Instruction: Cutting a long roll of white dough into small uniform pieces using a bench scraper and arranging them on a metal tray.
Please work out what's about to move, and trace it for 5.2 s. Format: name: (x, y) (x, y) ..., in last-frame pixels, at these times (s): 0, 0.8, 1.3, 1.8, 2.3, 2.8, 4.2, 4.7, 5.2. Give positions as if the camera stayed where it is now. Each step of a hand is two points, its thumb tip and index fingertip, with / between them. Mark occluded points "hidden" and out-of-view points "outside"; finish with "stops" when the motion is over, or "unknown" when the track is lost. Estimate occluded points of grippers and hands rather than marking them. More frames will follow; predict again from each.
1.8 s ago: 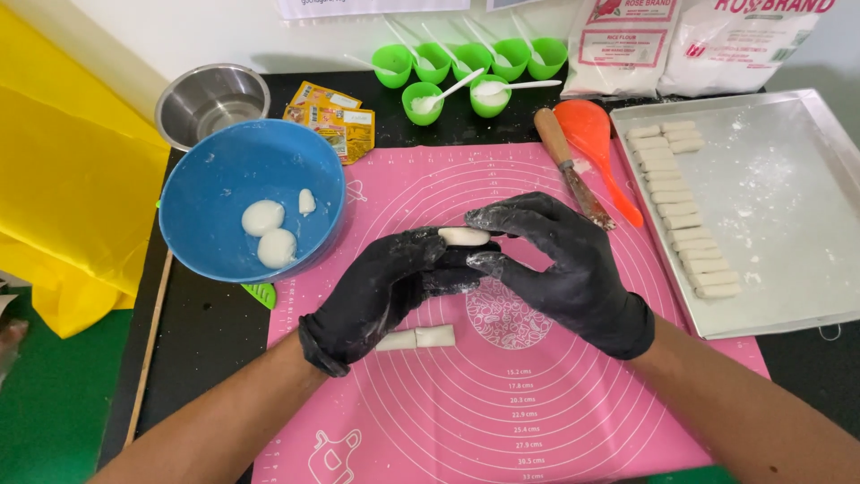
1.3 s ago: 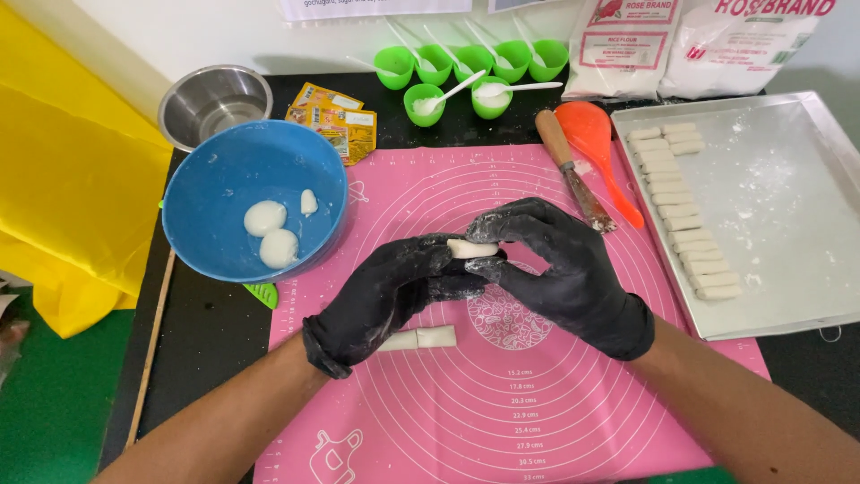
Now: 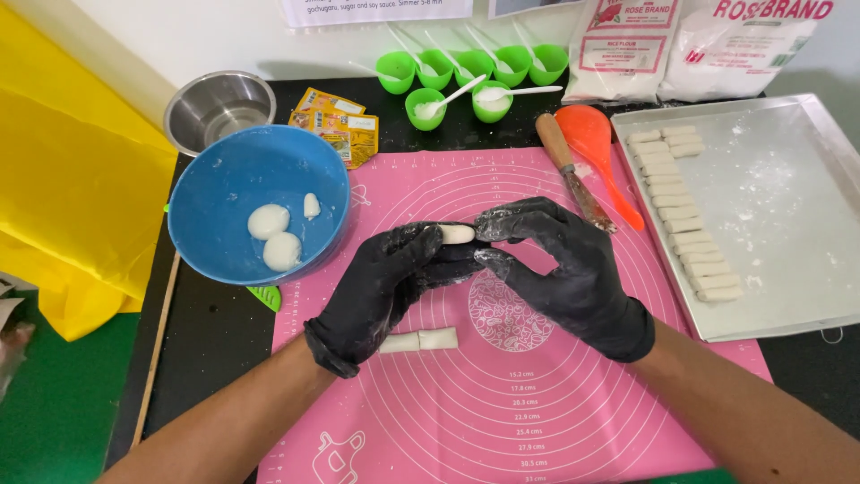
small white dough piece: (454, 234) (450, 236) (467, 250) (472, 251) (482, 266) (488, 268) (481, 259) (477, 261) (474, 254)
left hand: (436, 238)/(469, 230) (442, 244)/(469, 233) (448, 247)/(491, 249) (442, 248)/(498, 248) (444, 249)/(493, 268) (450, 253)/(485, 269) (449, 240)/(484, 259) (435, 242)/(483, 264) (441, 237)/(494, 254)
right hand: (480, 252)/(489, 232) (483, 254)/(491, 232) (478, 260)/(487, 228) (476, 264)/(482, 227) (477, 271)/(471, 247) (467, 275)/(476, 249) (465, 277)/(476, 237) (473, 271)/(479, 244) (472, 271)/(485, 235)

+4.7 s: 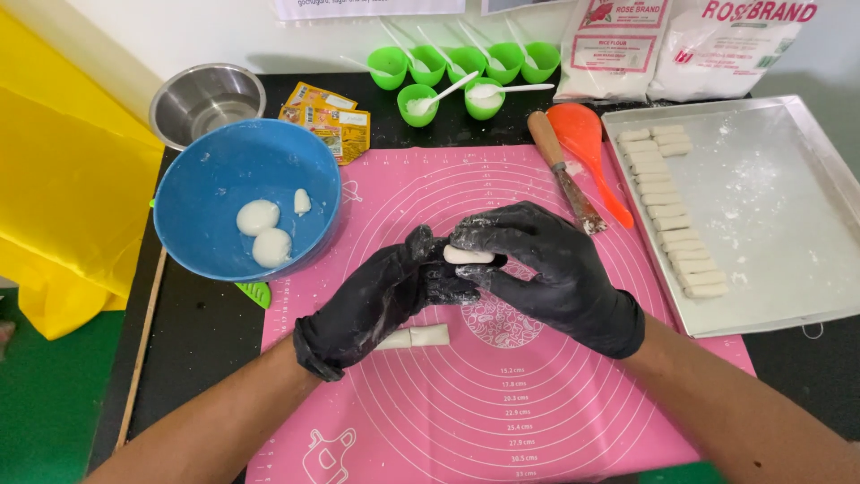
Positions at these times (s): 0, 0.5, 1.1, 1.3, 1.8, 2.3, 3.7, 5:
left hand: (427, 236)/(474, 259) (433, 231)/(486, 249) (443, 245)/(479, 254) (445, 246)/(478, 250) (446, 243)/(482, 260) (437, 247)/(465, 270) (448, 243)/(485, 251) (456, 266)/(478, 260)

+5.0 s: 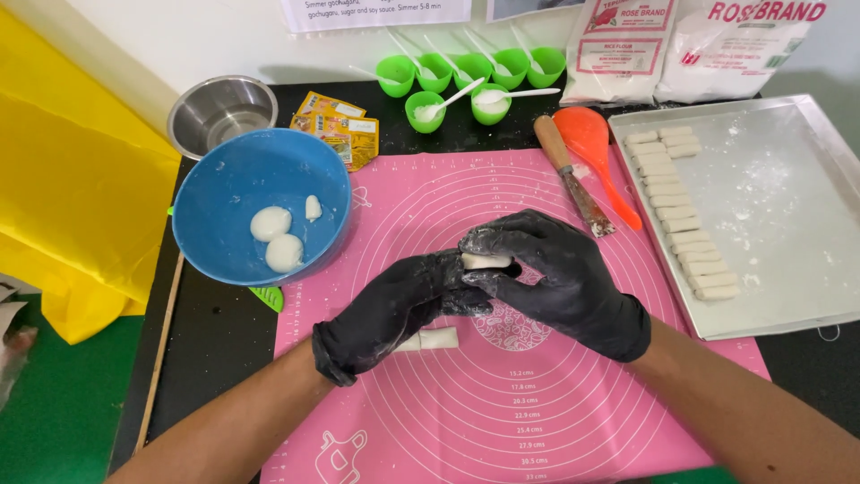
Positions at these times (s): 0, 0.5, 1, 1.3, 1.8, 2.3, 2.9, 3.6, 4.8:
small white dough piece: (486, 261) (489, 268) (471, 251) (473, 252) (477, 257) (483, 267) (465, 250) (465, 247) (474, 260)
left hand: (463, 268)/(484, 262) (459, 278)/(482, 272) (454, 253)/(486, 250) (459, 255)/(492, 251) (460, 259)/(490, 256) (447, 260)/(469, 265) (430, 237)/(478, 242) (434, 237)/(479, 241) (460, 251)/(490, 256)

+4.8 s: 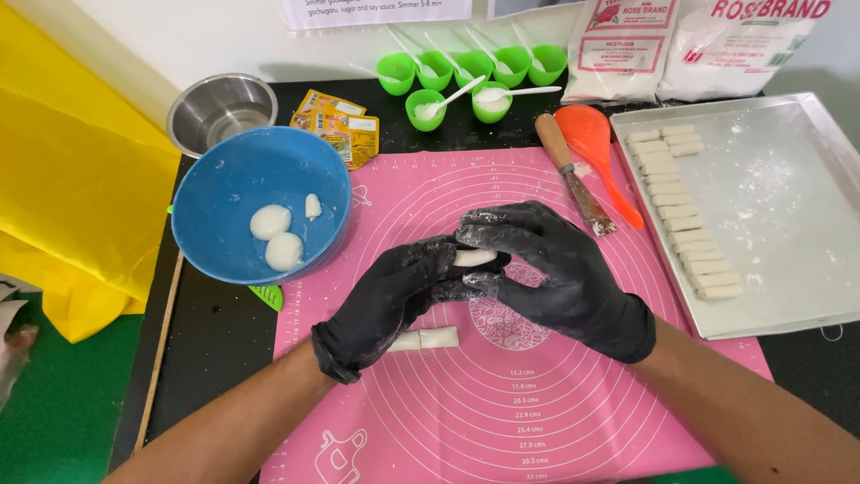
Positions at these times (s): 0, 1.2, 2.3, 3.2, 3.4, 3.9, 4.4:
left hand: (461, 247)/(490, 253) (454, 244)/(485, 242) (462, 263)/(494, 241) (457, 268)/(473, 225) (458, 265)/(476, 221) (459, 267)/(474, 218) (463, 266)/(473, 213)
right hand: (468, 272)/(470, 235) (475, 255)/(476, 230) (470, 273)/(472, 237) stops

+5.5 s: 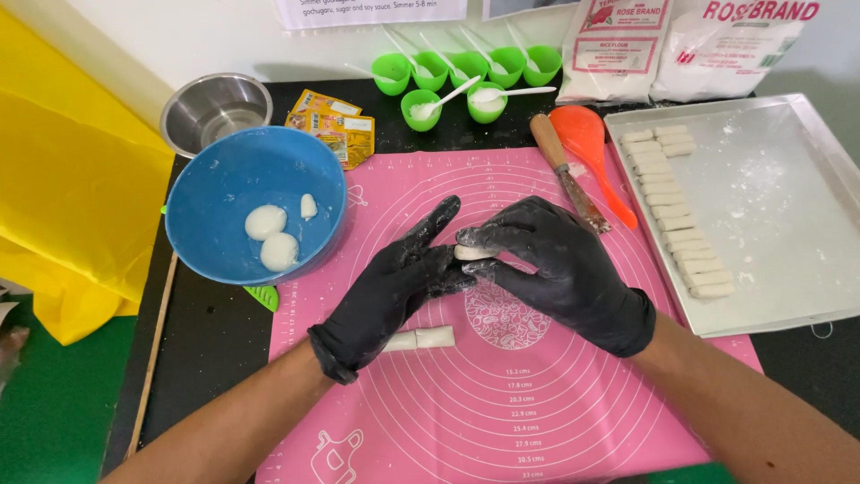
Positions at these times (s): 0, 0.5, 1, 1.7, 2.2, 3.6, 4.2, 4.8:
small white dough piece: (474, 251) (616, 135) (700, 155) (690, 157) stops
left hand: (451, 254)/(461, 209) (431, 239)/(444, 193) (435, 236)/(445, 193) (435, 240)/(451, 202) (438, 244)/(453, 205) stops
right hand: (471, 262)/(475, 235) (606, 150)/(607, 116) (698, 166)/(695, 144) (690, 165)/(683, 146) (691, 167)/(684, 146) (691, 171)/(684, 150) (698, 168)/(686, 148) (702, 168)/(692, 144)

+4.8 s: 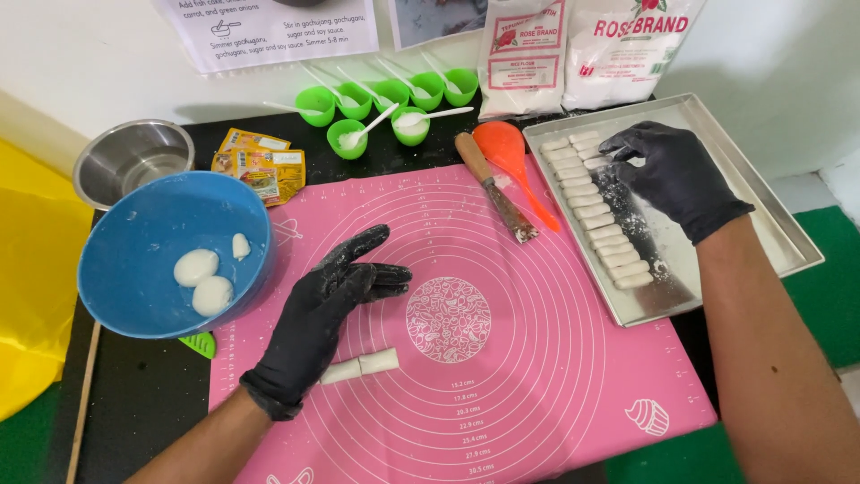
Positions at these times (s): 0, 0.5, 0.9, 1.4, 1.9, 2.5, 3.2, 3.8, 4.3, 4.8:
wooden-handled metal scraper: (492, 186) (492, 186) (492, 186) (492, 186) (485, 196) (385, 255) (385, 248) (380, 265) (377, 272) (409, 211)
left hand: (366, 274)/(383, 232) (369, 274)/(386, 234) (367, 274)/(385, 233) (365, 273)/(363, 224) (364, 261)/(372, 241) (333, 238)/(364, 230) (363, 257)/(385, 243) (365, 262)/(385, 245) (366, 265)/(384, 242) (360, 257)/(373, 233)
right hand: (617, 169)/(606, 147) (614, 166)/(607, 142) (613, 168)/(607, 140) (518, 194)/(513, 173) (474, 197)/(481, 165) (379, 274)/(382, 243) (375, 263)/(384, 235) (370, 282)/(369, 254) (369, 296)/(365, 262) (405, 223)/(411, 197)

